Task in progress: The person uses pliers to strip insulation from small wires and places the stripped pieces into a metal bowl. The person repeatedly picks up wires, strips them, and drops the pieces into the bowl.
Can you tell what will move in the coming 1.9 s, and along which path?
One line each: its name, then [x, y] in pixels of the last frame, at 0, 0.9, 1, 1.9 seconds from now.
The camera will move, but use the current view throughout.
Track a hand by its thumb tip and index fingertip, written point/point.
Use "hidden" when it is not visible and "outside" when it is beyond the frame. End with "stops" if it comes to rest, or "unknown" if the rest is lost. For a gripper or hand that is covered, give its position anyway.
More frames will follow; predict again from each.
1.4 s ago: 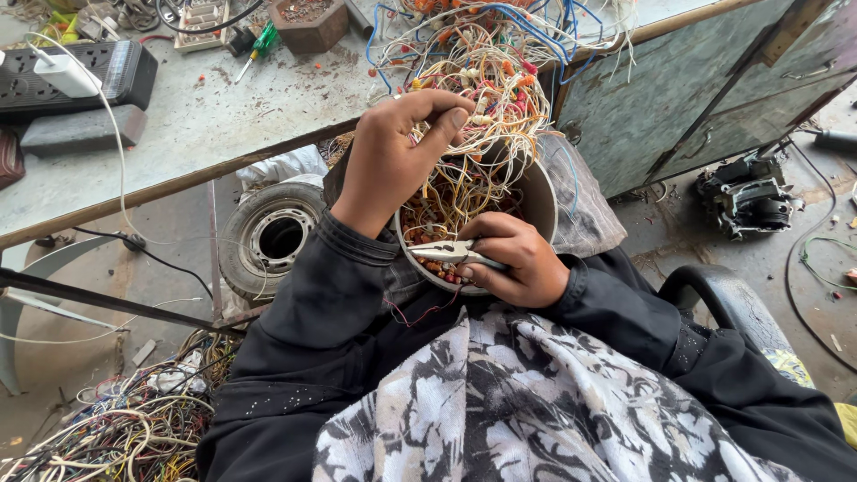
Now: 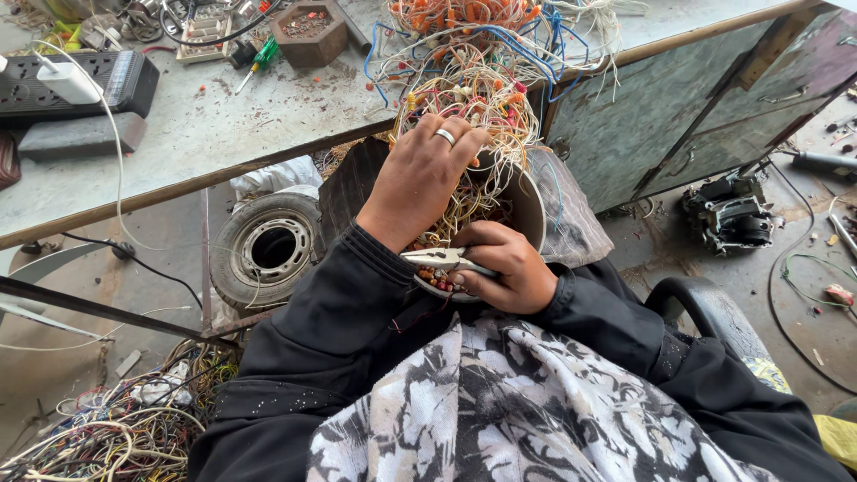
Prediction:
metal needle-nose pliers: [447, 258] [451, 250] [457, 245] [474, 210]
left hand: [464, 157]/[485, 129] [478, 163]/[479, 148] [476, 171]/[475, 158] [447, 161]/[450, 145]
right hand: [458, 278]/[458, 267] [459, 273]/[464, 266] [461, 266]/[467, 262] [477, 239]/[469, 254]

